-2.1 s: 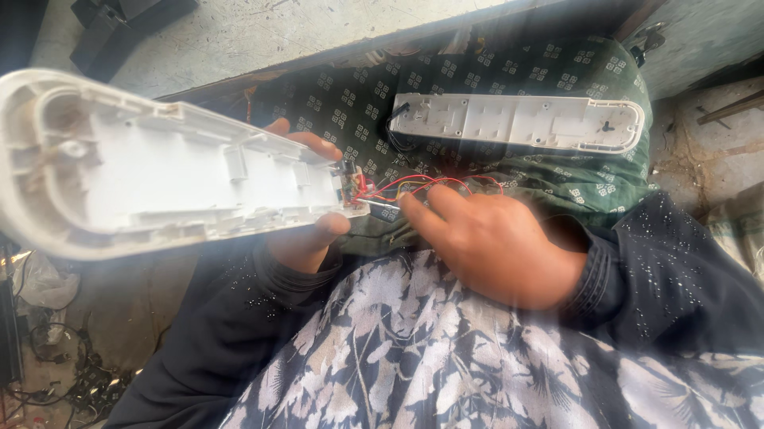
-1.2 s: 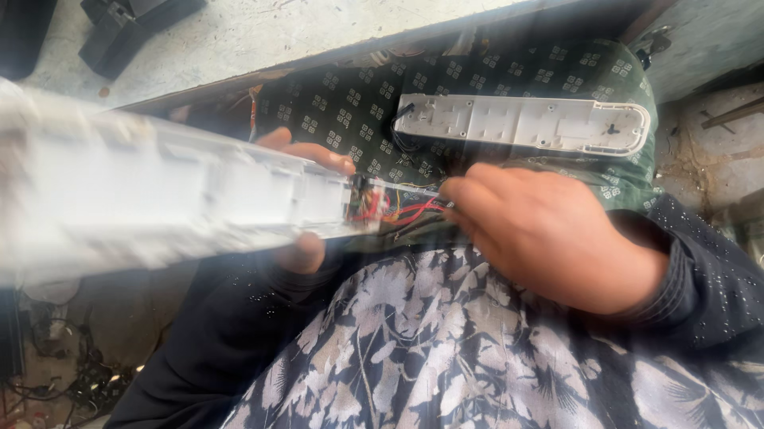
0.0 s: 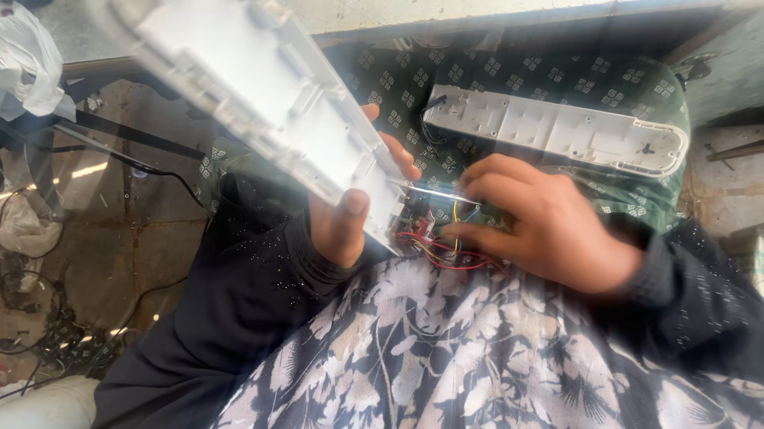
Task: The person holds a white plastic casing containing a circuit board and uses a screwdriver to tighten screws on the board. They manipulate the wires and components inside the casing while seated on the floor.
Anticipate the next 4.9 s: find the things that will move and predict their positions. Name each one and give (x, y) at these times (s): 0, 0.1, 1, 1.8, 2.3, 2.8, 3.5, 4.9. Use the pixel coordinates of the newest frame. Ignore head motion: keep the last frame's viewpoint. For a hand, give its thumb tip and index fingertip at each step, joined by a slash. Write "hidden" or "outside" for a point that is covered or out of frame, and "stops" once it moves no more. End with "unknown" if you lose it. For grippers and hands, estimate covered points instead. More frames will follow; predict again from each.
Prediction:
long white plastic casing: (277, 101) (304, 96) (339, 95) (357, 93) (349, 88) (346, 91) (349, 85) (328, 92)
green-handled screwdriver: (456, 198) (450, 199) (465, 208) (430, 178) (433, 188) (433, 187) (433, 185) (516, 181)
circuit board with colored wires: (417, 224) (420, 221) (431, 219) (440, 216) (437, 213) (435, 214) (441, 211) (456, 215)
left hand: (359, 195)/(369, 106) (376, 191)/(377, 106) (406, 165)/(389, 108) (438, 186)/(398, 132) (419, 178)/(390, 126) (424, 173)/(389, 128) (426, 170)/(392, 126) (403, 193)/(399, 132)
right hand: (456, 242)/(474, 211) (440, 245)/(464, 199) (462, 229)/(458, 218) (429, 238)/(430, 167) (433, 229)/(424, 181) (424, 237)/(419, 176) (431, 229)/(429, 187) (507, 211)/(499, 204)

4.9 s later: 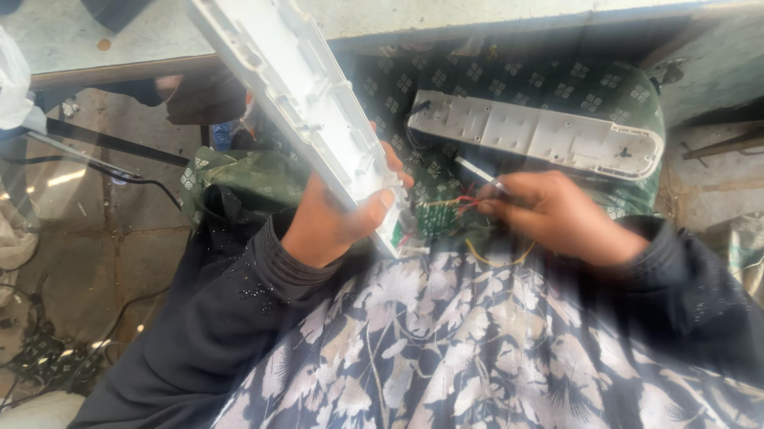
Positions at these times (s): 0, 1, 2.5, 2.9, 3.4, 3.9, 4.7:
long white plastic casing: (304, 101) (245, 104) (272, 111) (258, 113) (267, 113) (271, 114) (291, 121)
green-handled screwdriver: (495, 184) (509, 171) (471, 220) (460, 196) (454, 232) (456, 235) (448, 235)
circuit board with colored wires: (438, 219) (457, 171) (459, 201) (446, 196) stops
left hand: (383, 199)/(377, 139) (345, 166)/(327, 97) (332, 165)/(347, 118) (312, 165)/(338, 116) (321, 162)/(341, 117) (324, 158)/(344, 118) (339, 164)/(353, 134)
right hand: (487, 214)/(480, 206) (505, 188)/(503, 180) (473, 242)/(455, 198) (494, 232)/(462, 179) (476, 250)/(450, 216) (476, 253)/(452, 221) (464, 253)/(446, 226)

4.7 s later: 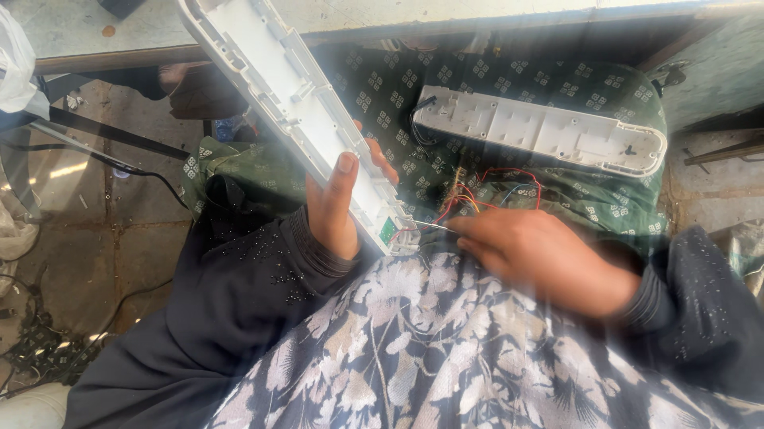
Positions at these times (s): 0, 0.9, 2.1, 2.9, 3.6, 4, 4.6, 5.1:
long white plastic casing: (298, 110) (308, 104) (302, 101) (313, 100) (311, 100) (309, 99) (298, 101) (246, 88)
green-handled screwdriver: (451, 230) (466, 227) (450, 222) (467, 216) (461, 215) (459, 211) (454, 206) (445, 169)
circuit board with colored wires: (454, 194) (454, 194) (454, 194) (454, 194) (454, 194) (454, 194) (454, 194) (431, 181)
left hand: (347, 154)/(360, 125) (366, 155)/(371, 122) (357, 152)/(366, 122) (364, 150)/(369, 120) (361, 149)/(369, 122) (360, 148)/(366, 119) (348, 145)/(362, 110) (310, 134)/(315, 73)
right hand: (467, 249)/(450, 221) (468, 242)/(484, 227) (491, 239)/(466, 211) (484, 235)/(478, 206) (481, 233)/(475, 207) (498, 233)/(472, 201) (480, 224)/(464, 191) (477, 189)/(455, 154)

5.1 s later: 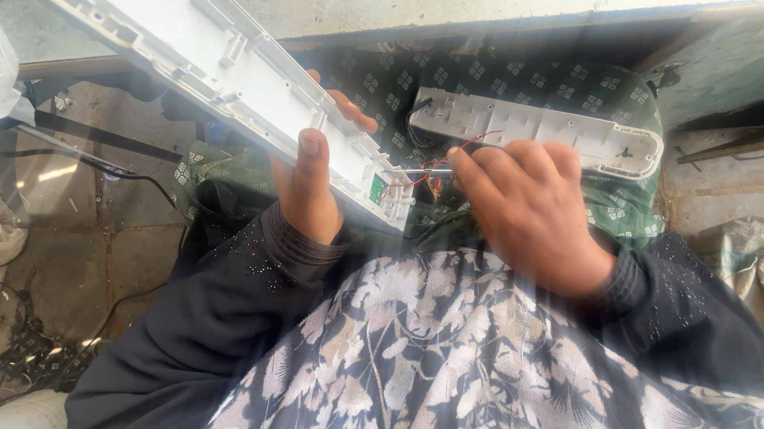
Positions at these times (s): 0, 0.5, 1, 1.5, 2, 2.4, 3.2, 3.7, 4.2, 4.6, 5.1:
long white plastic casing: (245, 89) (210, 90) (250, 101) (233, 97) (230, 99) (202, 106) (175, 110) (182, 113) (185, 103) stops
green-handled screwdriver: (444, 170) (461, 166) (423, 221) (454, 170) (441, 205) (446, 251) (468, 230) (463, 218) (489, 253) (477, 252) (460, 244)
circuit board with colored wires: (433, 184) (427, 183) (428, 179) (429, 175) (427, 188) hidden hidden (423, 204) (426, 204) (430, 198) (416, 187)
left hand: (310, 136)/(313, 75) (277, 143)/(293, 76) (321, 169)/(336, 96) (307, 158)/(314, 85) (301, 167)/(319, 92) (316, 185)/(329, 95) (201, 154)/(265, 85) (186, 154)/(268, 90) (197, 156)/(273, 89) (222, 163)/(281, 92) (251, 164)/(284, 94)
right hand: (476, 191)/(454, 155) (467, 170)/(466, 159) (428, 207)/(404, 194) (461, 175)/(451, 160) (437, 213)/(414, 187) (443, 237)/(428, 232) (450, 235)/(432, 203) (493, 239)/(470, 201) (528, 287)/(490, 239) (514, 287)/(479, 234) (485, 281)/(466, 229)

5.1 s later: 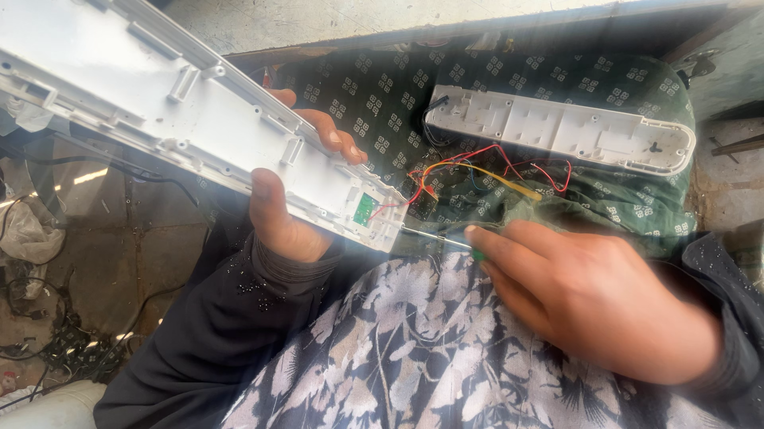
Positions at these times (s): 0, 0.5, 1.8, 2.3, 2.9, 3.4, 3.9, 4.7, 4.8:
long white plastic casing: (197, 113) (213, 102) (200, 111) (209, 104) (244, 84) (368, 120) (327, 109) (269, 91) (271, 90)
green-handled screwdriver: (470, 248) (465, 236) (461, 249) (447, 243) (453, 233) (488, 284) (471, 262) stops
circuit board with colored wires: (424, 191) (423, 197) (437, 201) (431, 199) (431, 194) (449, 209) (440, 201) (404, 181) (407, 180)
left hand: (257, 174)/(292, 101) (276, 164)/(300, 98) (220, 166)/(279, 97) (269, 173)/(306, 101) (304, 158)/(322, 89) (384, 195)/(411, 205) (339, 194)/(400, 151) (246, 139)/(332, 91) (252, 145)/(335, 87)
right hand: (495, 286)/(475, 233) (490, 260)/(467, 209) (508, 295)/(479, 243) (505, 281)/(463, 233) (485, 258)/(461, 215) (535, 317)/(503, 285) (524, 303)/(476, 259) (487, 300)/(468, 246) (488, 299)/(471, 247)

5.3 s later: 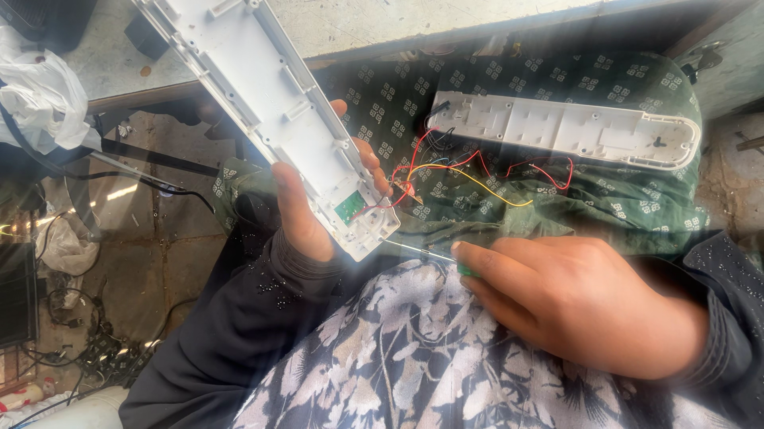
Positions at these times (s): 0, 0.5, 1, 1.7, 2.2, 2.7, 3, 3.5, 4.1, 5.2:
long white plastic casing: (270, 105) (251, 95) (266, 102) (275, 104) (265, 100) (271, 105) (260, 99) stops
green-handled screwdriver: (458, 262) (452, 253) (454, 245) (446, 238) (448, 237) (452, 238) (439, 230) (451, 232) (436, 224) (449, 230)
circuit board with colored wires: (406, 189) (400, 186) (399, 187) (395, 188) (397, 185) (395, 186) stops
left hand: (270, 171)/(339, 106) (297, 200)/(329, 109) (299, 189)/(334, 115) (319, 188)/(353, 147) (300, 178)/(336, 133) (323, 193)/(351, 145) (303, 179)/(338, 138) (322, 198)/(347, 143) (301, 177)/(342, 142) (308, 177)/(338, 136)
right hand: (476, 299)/(462, 251) (467, 287)/(456, 244) (471, 271)/(457, 229) (455, 264)/(453, 231) (477, 273)/(436, 232) (461, 259)/(466, 236) (479, 256)/(447, 222) (458, 254)/(460, 221) (475, 244)/(449, 211) (457, 252)/(457, 219)

